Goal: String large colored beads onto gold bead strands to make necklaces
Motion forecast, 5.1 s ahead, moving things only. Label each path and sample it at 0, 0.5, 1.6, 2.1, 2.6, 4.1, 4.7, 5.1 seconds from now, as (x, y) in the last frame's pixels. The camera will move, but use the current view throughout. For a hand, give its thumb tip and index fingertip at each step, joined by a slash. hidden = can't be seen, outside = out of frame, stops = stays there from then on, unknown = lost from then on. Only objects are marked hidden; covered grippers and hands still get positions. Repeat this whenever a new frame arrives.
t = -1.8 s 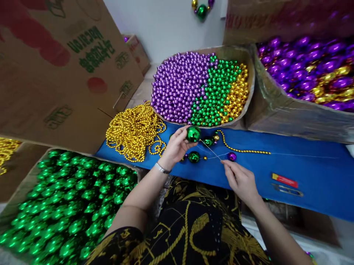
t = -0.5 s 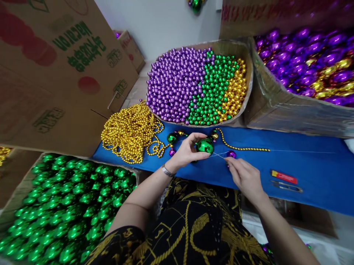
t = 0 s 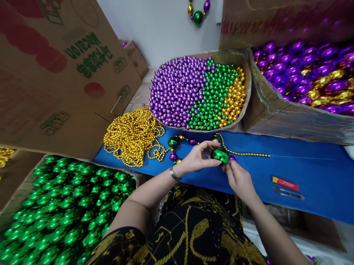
long beading needle: (233, 152) (248, 144) (239, 143) (241, 144) hidden outside (320, 153) (278, 151)
partly strung bead necklace: (189, 142) (189, 142) (189, 142) (189, 142) (189, 142) (207, 142) (208, 146) (208, 146)
large green bead: (220, 156) (251, 159) (244, 156) (247, 157) (253, 159) hidden (223, 155) (223, 155)
small gold bead: hidden hidden (237, 131) (240, 131) (259, 151) (230, 157) (232, 161) (232, 161)
left hand: (220, 165)/(220, 147) (213, 100)/(215, 99) (238, 129)/(238, 127) (242, 130)/(240, 128) (265, 154)/(264, 148) (223, 161)/(225, 155) (301, 92)/(308, 91) (277, 116)/(276, 113)
right hand: (227, 166)/(224, 167) (254, 169)/(249, 173) (254, 169)/(248, 168) (255, 171)/(249, 169) (256, 168)/(254, 165) outside (314, 176)/(300, 168) (284, 177)/(277, 169)

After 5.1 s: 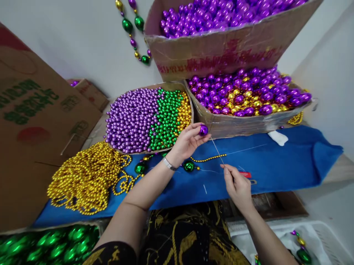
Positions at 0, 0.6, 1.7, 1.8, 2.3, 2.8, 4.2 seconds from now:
long beading needle: (218, 152) (206, 160) (197, 152) (197, 152) (194, 152) (194, 153) (206, 145)
purple oval bead: (204, 130) (193, 146) (205, 162) (204, 163) (202, 162) (202, 162) (215, 161)
small green bead: hidden hidden hidden hidden (173, 132) (183, 145) (210, 152)
left hand: (201, 128)/(204, 125) (194, 147)/(192, 142) (164, 133)/(166, 132) (167, 132)/(170, 133) (172, 133)/(174, 130) (183, 145)/(185, 141) (192, 127)/(198, 126)
right hand: (226, 171)/(221, 166) (216, 175)/(212, 169) (209, 172)/(207, 168) (208, 172)/(207, 169) (207, 171)/(204, 168) (207, 171)/(205, 168) (221, 169)/(217, 167)

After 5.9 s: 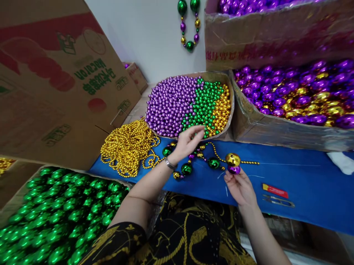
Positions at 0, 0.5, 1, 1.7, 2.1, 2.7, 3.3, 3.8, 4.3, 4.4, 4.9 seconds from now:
long beading needle: hidden hidden (215, 150) hidden hidden hidden hidden hidden hidden hidden (329, 162)
purple oval bead: (235, 169) (232, 170) (232, 169) (232, 170) (231, 171) (229, 172) hidden hidden (232, 172) (234, 174) (222, 166)
gold oval bead: (233, 160) (226, 159) (222, 158) (222, 159) (233, 182) (225, 171) hidden hidden (236, 179) (235, 179) (226, 174)
small purple bead: hidden (195, 130) (210, 141) (216, 148) hidden hidden hidden hidden hidden hidden (239, 183)
left hand: (202, 133)/(206, 128) (194, 130)/(196, 126) (208, 140)/(211, 141) (218, 152)/(215, 146) (234, 178)/(235, 177) (229, 168)/(230, 169) (244, 178)/(247, 177) (245, 176)/(251, 176) (245, 174)/(247, 153) (245, 187)/(249, 159) (239, 185)/(241, 183)
right hand: (233, 173)/(234, 170) (233, 174)/(233, 166) (235, 173)/(234, 166) (235, 173)/(235, 166) (235, 186)/(232, 178) (242, 177)/(238, 169) (244, 181)/(239, 171) (242, 181)/(240, 171) (242, 172)/(237, 169) (243, 171)/(239, 170) (317, 172)/(309, 177)

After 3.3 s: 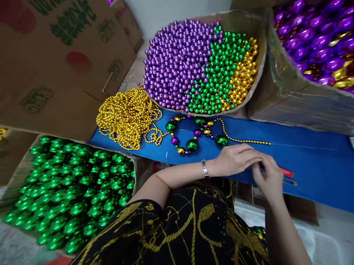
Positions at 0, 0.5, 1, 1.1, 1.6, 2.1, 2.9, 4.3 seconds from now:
long beading needle: hidden hidden hidden hidden outside outside hidden (215, 150)
purple oval bead: hidden hidden (247, 152) (246, 154) (233, 145) (223, 138) stops
gold oval bead: hidden hidden (253, 161) (248, 160) (239, 153) (231, 148) stops
small purple bead: hidden hidden hidden hidden (249, 164) (238, 152) stops
left hand: (260, 159)/(262, 158) (262, 158)/(268, 158) (264, 156)/(272, 133) (257, 168)/(269, 140) (247, 164)/(249, 162) (187, 141)/(188, 132) (99, 152)/(94, 154) (193, 127)/(200, 127)
right hand: (255, 162)/(251, 151) (254, 162)/(253, 152) (257, 153)/(251, 150) (259, 152)/(252, 150) outside/(351, 165) (322, 152)/(311, 154) (255, 153)/(249, 148) (227, 166)/(221, 159)

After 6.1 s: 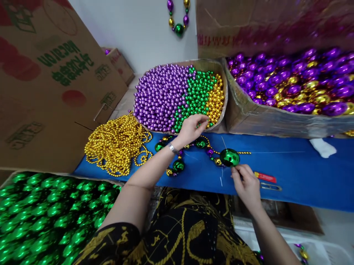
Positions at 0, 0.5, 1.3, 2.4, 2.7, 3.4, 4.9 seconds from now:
long beading needle: (225, 145) (228, 144) (222, 148) hidden hidden hidden (216, 158)
large green bead: (230, 158) (233, 158) (231, 161) (236, 167) (222, 172) stops
purple oval bead: hidden hidden hidden hidden hidden (266, 95) (205, 141)
left hand: (207, 122)/(209, 121) (216, 119)/(219, 118) (219, 139)/(221, 134) (255, 147)/(254, 149) (276, 89)/(280, 85) (269, 99)/(274, 85) (211, 143)/(206, 136)
right hand: (232, 170)/(231, 171) (237, 170)/(234, 172) (237, 173)/(233, 169) (242, 165)/(237, 161) (247, 163)/(241, 157) (246, 160)/(239, 160) (226, 174)/(221, 167)

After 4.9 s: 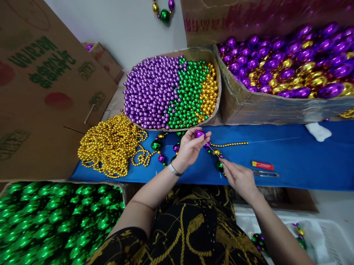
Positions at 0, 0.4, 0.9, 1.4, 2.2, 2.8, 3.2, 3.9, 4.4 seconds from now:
long beading needle: (213, 151) (215, 152) (217, 152) (215, 140) (213, 143) hidden hidden (329, 146) hidden
partly strung bead necklace: (177, 146) (177, 146) (177, 146) (177, 146) (177, 146) (177, 146) (177, 146) (186, 144) (184, 144)
large green bead: (220, 165) (220, 165) (220, 165) (220, 165) (220, 165) hidden hidden hidden (233, 159)
purple oval bead: (200, 135) (205, 140) (207, 141) (224, 152) (223, 154) hidden hidden hidden (237, 160)
left hand: (206, 136)/(201, 130) (213, 146)/(204, 133) (215, 148)/(207, 135) (190, 122)/(189, 122) (206, 128)/(208, 129) (246, 167)/(252, 168) (240, 163)/(239, 164) (232, 157)/(232, 159) (241, 147)/(235, 149)
right hand: (224, 166)/(219, 159) (224, 165)/(219, 159) (222, 163)/(218, 156) (227, 162)/(224, 157) (227, 163)/(223, 160) (235, 166)/(231, 164) (255, 159)/(251, 157) outside (285, 152)/(286, 150)

